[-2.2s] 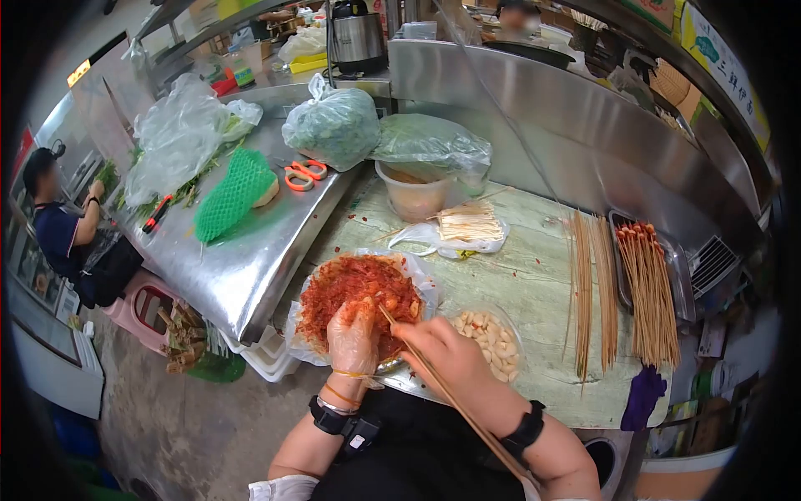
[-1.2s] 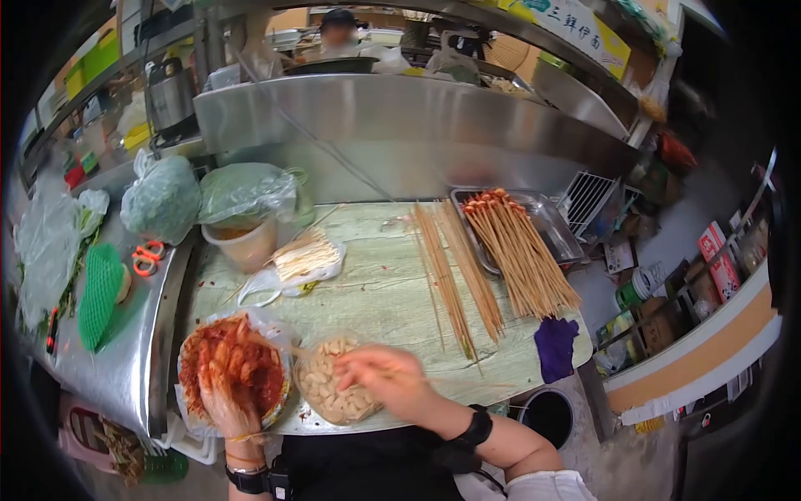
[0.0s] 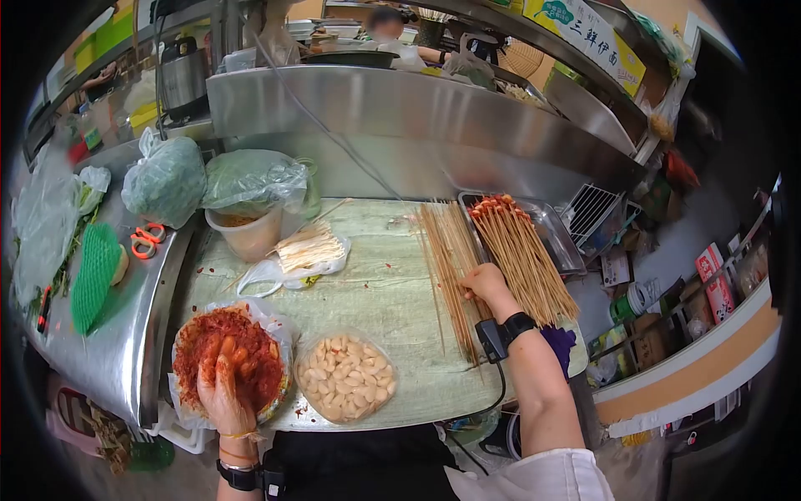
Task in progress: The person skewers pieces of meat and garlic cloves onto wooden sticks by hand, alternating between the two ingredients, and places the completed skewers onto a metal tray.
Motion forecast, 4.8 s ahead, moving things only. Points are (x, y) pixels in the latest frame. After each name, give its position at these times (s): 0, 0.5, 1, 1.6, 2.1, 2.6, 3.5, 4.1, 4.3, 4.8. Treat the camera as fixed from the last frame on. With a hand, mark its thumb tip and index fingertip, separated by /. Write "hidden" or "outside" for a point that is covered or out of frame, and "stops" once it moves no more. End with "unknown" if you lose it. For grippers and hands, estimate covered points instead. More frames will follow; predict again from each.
pair of wooden skewers: (468, 278) (487, 249) (478, 328) (492, 344) (482, 351) (463, 355) (413, 331) (379, 339) (403, 361) (390, 399)
marinated meat slice: hidden hidden hidden (214, 363) (230, 374) (228, 368) (257, 376) (269, 388) (257, 378) (257, 371)
peeled garlic clove: hidden hidden hidden hidden hidden hidden hidden (269, 380) (250, 369) (249, 359)
left hand: (222, 361)/(219, 340) (197, 361)/(192, 341) (234, 378)/(227, 374) (228, 365)/(224, 371) (220, 362)/(226, 359) (226, 362)/(232, 361) (236, 364)/(258, 357) (254, 383)/(272, 369) (238, 372)/(251, 356) (240, 370)/(244, 352)
right hand: (460, 282)/(466, 287) (470, 263)/(467, 268) (474, 305)/(458, 328) (479, 331)/(461, 352) (451, 333)/(433, 348) (391, 351)/(380, 362) (406, 312)/(386, 332) (383, 320)/(364, 338) (382, 337)/(361, 355) (344, 382)/(333, 385)

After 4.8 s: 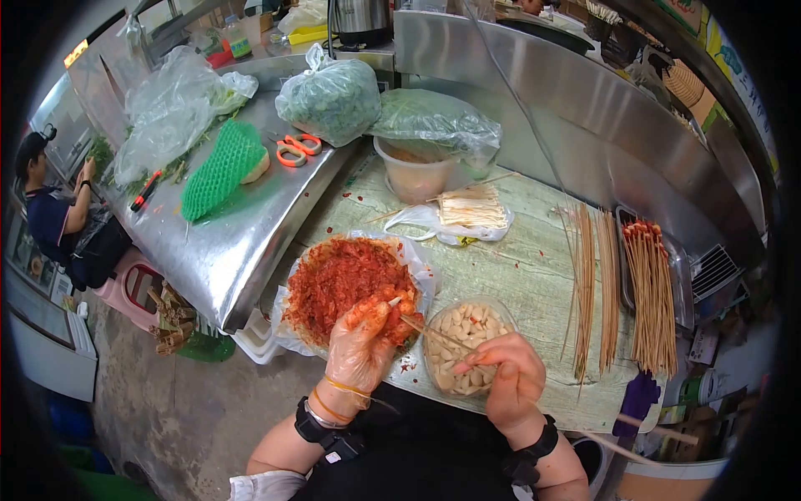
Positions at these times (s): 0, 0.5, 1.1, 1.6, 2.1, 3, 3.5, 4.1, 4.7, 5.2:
pair of wooden skewers: (538, 392) (511, 412) (496, 416) (457, 408) (570, 335) hidden hidden hidden hidden hidden
pair of wooden skewers: hidden hidden hidden hidden hidden (595, 290) (620, 279) (639, 342) (609, 358) (603, 363)
marinated meat slice: (397, 317) (391, 311) (384, 306) (381, 301) (469, 238) hidden hidden hidden hidden hidden
peeled garlic clove: (393, 302) (384, 296) (377, 292) (375, 288) (461, 232) hidden hidden hidden hidden hidden
left hand: (379, 310)/(389, 293) (370, 303)/(380, 289) (365, 299)/(376, 288) (364, 298)/(373, 286) (349, 293)/(350, 265) (357, 293)/(366, 272) (355, 293)/(360, 277) (345, 313)/(341, 308) (328, 289)/(318, 291) (339, 299)/(330, 297)
right hand: (505, 361)/(483, 359) (469, 373)/(453, 368) (439, 369)/(434, 360) (409, 366)/(407, 355) (564, 333)/(552, 323) (589, 293)/(597, 297) (612, 299)/(612, 300) (659, 320)/(656, 317) (623, 339)/(610, 340) (615, 347)/(601, 349)

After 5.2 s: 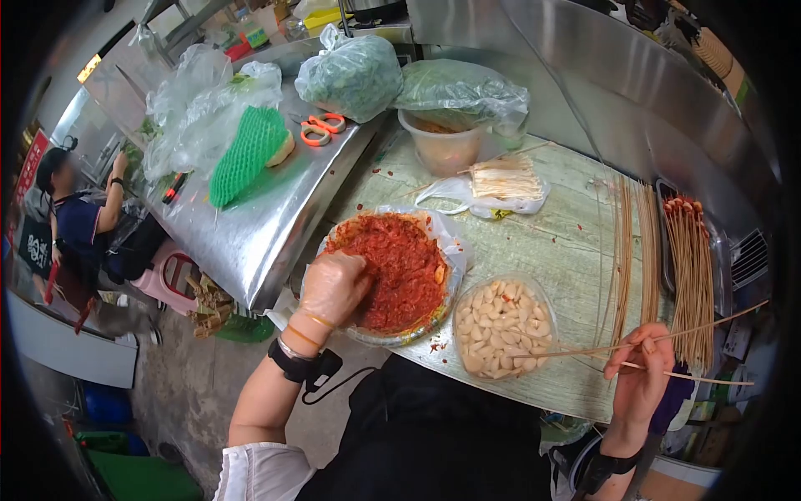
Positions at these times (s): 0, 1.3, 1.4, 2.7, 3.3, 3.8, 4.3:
pair of wooden skewers: (638, 354) (591, 343) (589, 343) (579, 346) hidden hidden (631, 354)
left hand: (366, 277)/(357, 275) (377, 266)/(380, 268) (374, 260)/(379, 255) (392, 276)/(398, 271) unknown
right hand: (652, 336)/(637, 338) (643, 335)/(625, 341) (641, 334)/(620, 342) (635, 345)/(613, 341) unknown

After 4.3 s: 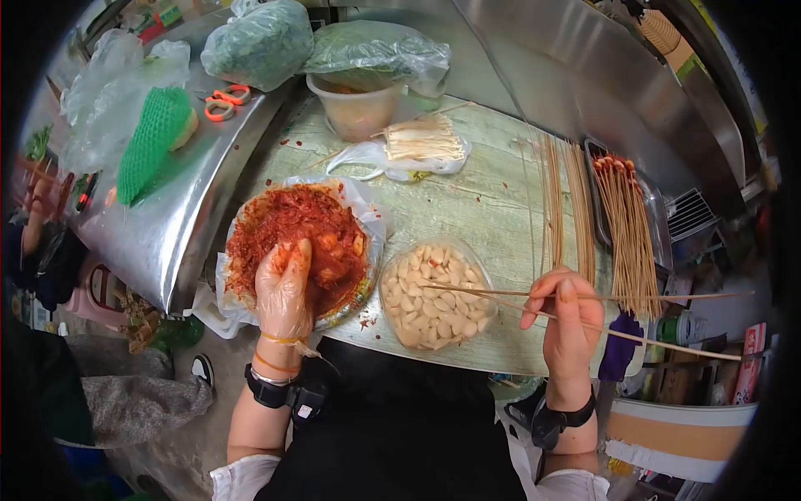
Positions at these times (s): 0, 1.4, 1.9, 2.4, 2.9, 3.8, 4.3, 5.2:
pair of wooden skewers: (586, 312) (569, 335) (544, 224) (527, 338) (494, 381) (449, 391) (401, 381) (643, 231)
marinated meat slice: (313, 257) (327, 269) (334, 292) (330, 258) (335, 260) (321, 252) (311, 252) (634, 168)
peeled garlic clove: hidden hidden (339, 283) (322, 241) (329, 242) (314, 236) (309, 238) hidden
left hand: (307, 250)/(311, 236) (319, 253)/(325, 243) (345, 303)/(350, 272) (311, 247)/(325, 230) (317, 251)/(329, 230) (301, 247)/(310, 232) (299, 241)/(307, 230) (281, 241)/(282, 212)
right hand: (566, 284)/(536, 296) (549, 313)/(519, 332) (469, 217)/(444, 249) (483, 302)/(454, 305) (434, 343)/(420, 330) (380, 336)/(374, 325) (347, 319)/(338, 309) (657, 208)/(648, 200)

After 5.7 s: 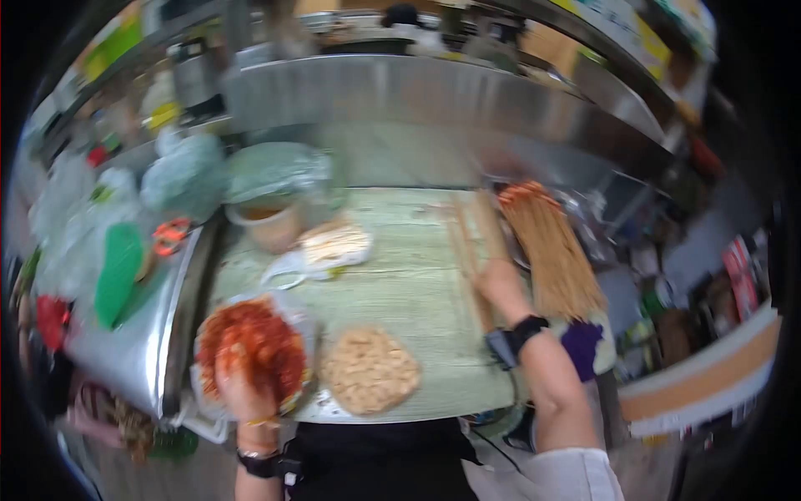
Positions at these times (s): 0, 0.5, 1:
pair of wooden skewers: hidden (500, 266) (515, 284)
left hand: (239, 347)/(237, 328) (242, 350)/(245, 331) (215, 350)/(216, 336)
right hand: (477, 275)/(489, 275) (493, 269)/(495, 273) (536, 263)/(534, 255)

